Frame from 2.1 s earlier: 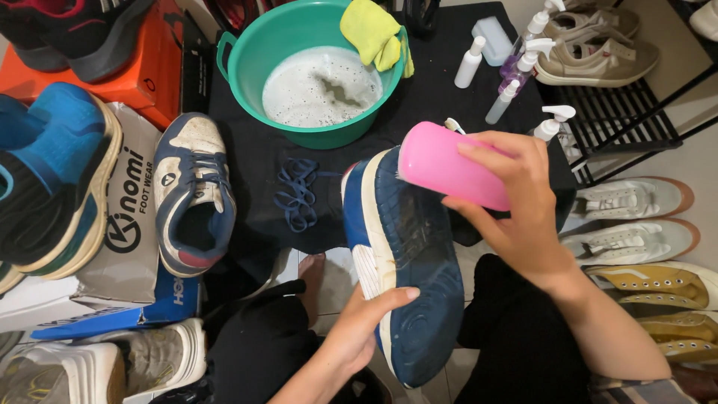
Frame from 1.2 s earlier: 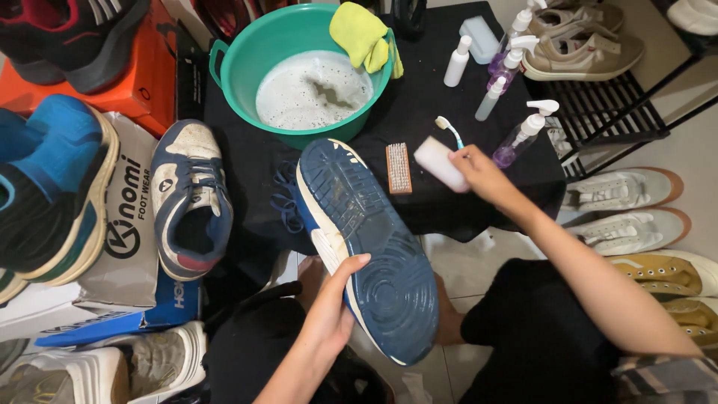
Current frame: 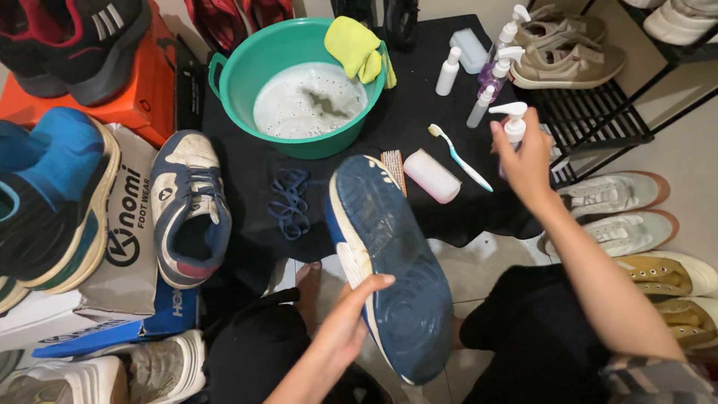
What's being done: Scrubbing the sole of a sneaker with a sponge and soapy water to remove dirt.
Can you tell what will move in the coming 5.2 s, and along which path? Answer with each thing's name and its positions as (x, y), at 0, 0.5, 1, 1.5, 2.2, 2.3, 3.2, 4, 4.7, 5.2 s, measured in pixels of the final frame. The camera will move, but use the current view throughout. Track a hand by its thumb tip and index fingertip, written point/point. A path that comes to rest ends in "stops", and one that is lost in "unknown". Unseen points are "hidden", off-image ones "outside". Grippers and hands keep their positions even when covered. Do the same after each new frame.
navy and white sneaker: (390, 266) (420, 288) (419, 290) (419, 291) (408, 284) (405, 284) (396, 279) (382, 296) (372, 292) (384, 295)
pink scrub brush: (432, 176) (432, 176) (432, 176) (432, 176) (432, 176) (432, 176) (425, 170) (347, 77) (323, 86) (345, 97)
pump bottle with purple liquid: (512, 137) (451, 183) (442, 187) (443, 185) (506, 134) (508, 134) (505, 144) stops
left hand: (384, 283)/(384, 264) (409, 305)/(416, 290) (410, 305)/(416, 290) (409, 304)/(413, 288) (402, 295)/(400, 276) (399, 296)/(400, 275) (392, 293)/(395, 272) (377, 313)/(370, 296) (367, 316)/(366, 292) (374, 312)/(382, 291)
right hand: (494, 126)/(507, 125) (440, 187)/(420, 172) (434, 194)/(410, 181) (437, 196)/(411, 181) (504, 123)/(505, 114) (508, 122)/(509, 113) (424, 186)/(432, 149) (348, 78)/(348, 55) (340, 90)/(330, 68) (365, 96)/(351, 79)

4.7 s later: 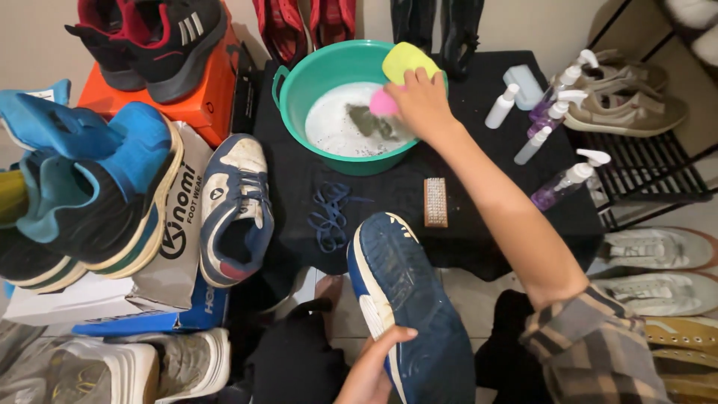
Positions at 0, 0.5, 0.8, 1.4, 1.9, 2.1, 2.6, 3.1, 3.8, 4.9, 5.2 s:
navy and white sneaker: (411, 309) (425, 313) (422, 314) (418, 314) (420, 317) (421, 316) (421, 318) (419, 317) (419, 319) (420, 315) (426, 320)
pink scrub brush: (390, 103) (415, 115) (422, 123) (423, 221) (431, 217) (433, 216) (432, 215) (431, 218) (429, 217) (452, 220) (440, 216)
left hand: (407, 332)/(402, 307) (417, 329)/(421, 309) (415, 332)/(424, 313) (409, 325)/(413, 309) (414, 330)/(417, 309) (414, 330)/(415, 305) (417, 332)/(420, 310) (416, 332)/(414, 311) (416, 332)/(417, 312) (416, 334)/(413, 309) (422, 338)/(418, 308)
right hand: (396, 107)/(391, 85) (424, 116)/(412, 98) (431, 127)/(421, 106) (424, 245)/(417, 207) (430, 239)/(420, 207) (432, 239)/(423, 206) (431, 237)/(421, 206) (431, 241)/(420, 212) (431, 240)/(418, 213) (459, 243)/(439, 217) (443, 238)/(428, 214)

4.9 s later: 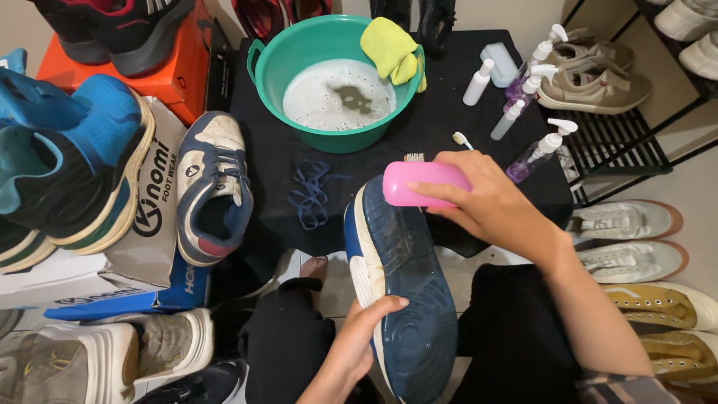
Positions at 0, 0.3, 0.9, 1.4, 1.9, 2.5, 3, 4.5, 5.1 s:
left hand: (396, 305)/(395, 283) (402, 309)/(399, 282) (401, 309)/(405, 283) (402, 307)/(402, 281) (404, 309)/(406, 283) (405, 310)/(408, 283) stops
right hand: (435, 211)/(415, 186) (420, 207)/(405, 183) (434, 211)/(416, 188) (444, 211)/(427, 188) (447, 212)/(432, 191) (437, 207)/(422, 185) (435, 207)/(420, 184) (429, 212)/(415, 188) (432, 212)/(417, 191)

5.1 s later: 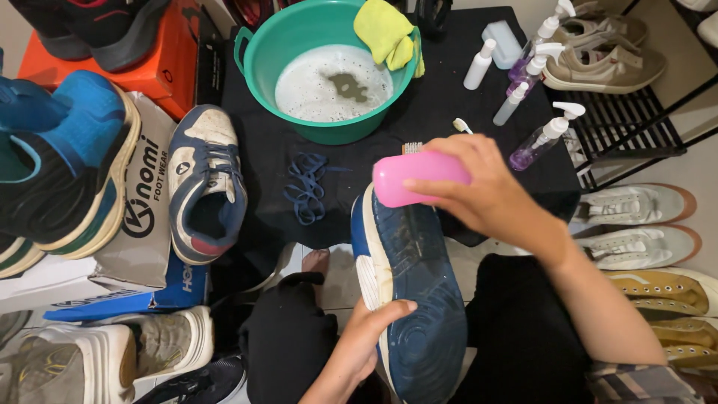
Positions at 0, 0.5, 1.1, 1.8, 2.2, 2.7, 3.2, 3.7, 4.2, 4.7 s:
navy and white sneaker: (408, 290) (409, 289) (411, 283) (408, 285) (408, 284) (409, 285) (413, 288) (411, 287) (371, 232) (291, 96)
pink scrub brush: (421, 180) (433, 176) (458, 142) (457, 151) (456, 153) (458, 153) (478, 147) (471, 159) (472, 141) (442, 94)
left hand: (405, 309)/(405, 278) (404, 311)/(405, 277) (409, 324)/(404, 273) (403, 317)/(394, 270) (403, 316)/(395, 271) (404, 318)/(393, 270) (399, 332)/(407, 285) (398, 327)/(407, 290) (377, 238)/(367, 234) (325, 103)/(293, 108)
right hand: (426, 204)/(410, 182) (440, 202)/(428, 183) (458, 176)/(463, 134) (456, 186)/(460, 146) (456, 187)/(459, 146) (455, 187)/(462, 141) (476, 181)/(495, 129) (468, 193)/(485, 139) (465, 170)/(484, 116) (440, 106)/(453, 65)

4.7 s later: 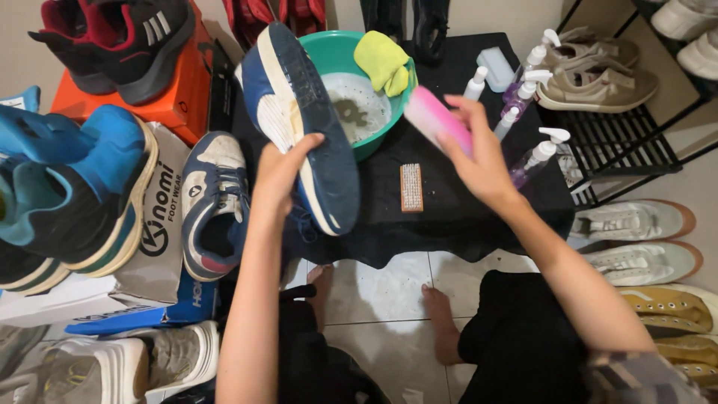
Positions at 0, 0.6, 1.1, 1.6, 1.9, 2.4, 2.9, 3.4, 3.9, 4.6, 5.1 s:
navy and white sneaker: (301, 126) (278, 128) (284, 134) (281, 134) (281, 135) (279, 135) (281, 140) stops
pink scrub brush: (440, 123) (355, 117) (317, 82) (301, 95) (305, 91) (347, 88) (350, 106) (317, 60) (353, 108) (315, 81) (319, 93)
left hand: (331, 132)/(302, 135) (298, 136)/(251, 125) (290, 143)/(261, 126) (286, 142)/(274, 127) (305, 137)/(261, 126) (292, 141)/(261, 128) (270, 152)/(265, 140) (259, 154)/(272, 146) (261, 152)/(274, 148) (269, 151)/(270, 147) (271, 150)/(272, 146)
right hand: (439, 134)/(449, 97) (363, 119)/(357, 99) (329, 98)/(312, 67) (316, 109)/(295, 83) (315, 109)/(299, 84) (354, 104)/(346, 74) (361, 115)/(351, 92) (328, 83)/(311, 56) (366, 110)/(355, 97) (323, 102)/(309, 73) (325, 111)/(312, 84)

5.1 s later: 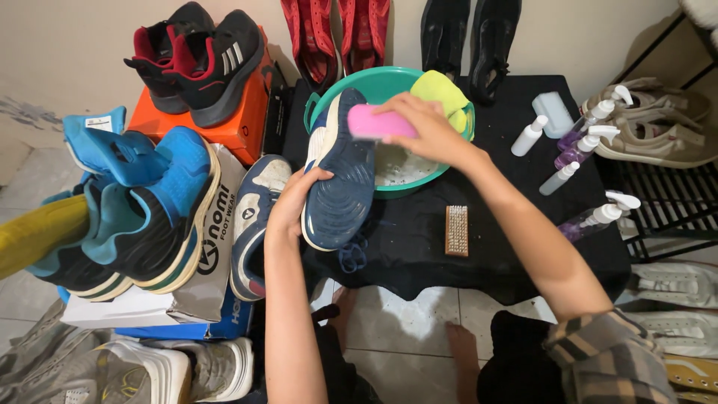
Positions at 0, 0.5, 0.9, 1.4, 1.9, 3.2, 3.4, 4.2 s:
navy and white sneaker: (339, 168) (347, 130) (329, 113) (316, 105) (313, 94) (307, 103) stops
pink scrub brush: (381, 122) (406, 149) (402, 112) (404, 116) (408, 130) (402, 152) (409, 114) (391, 132)
left hand: (329, 176)/(328, 170) (350, 145)/(334, 131) (338, 130)/(322, 116) (340, 118)/(296, 121) (349, 123)/(301, 115) (336, 126)/(297, 121) stops
right hand: (385, 140)/(375, 113) (417, 157)/(406, 136) (412, 126)/(398, 99) (413, 133)/(405, 109) (416, 143)/(408, 119) (412, 159)/(402, 142) (413, 128)/(407, 103) (401, 150)/(393, 127)

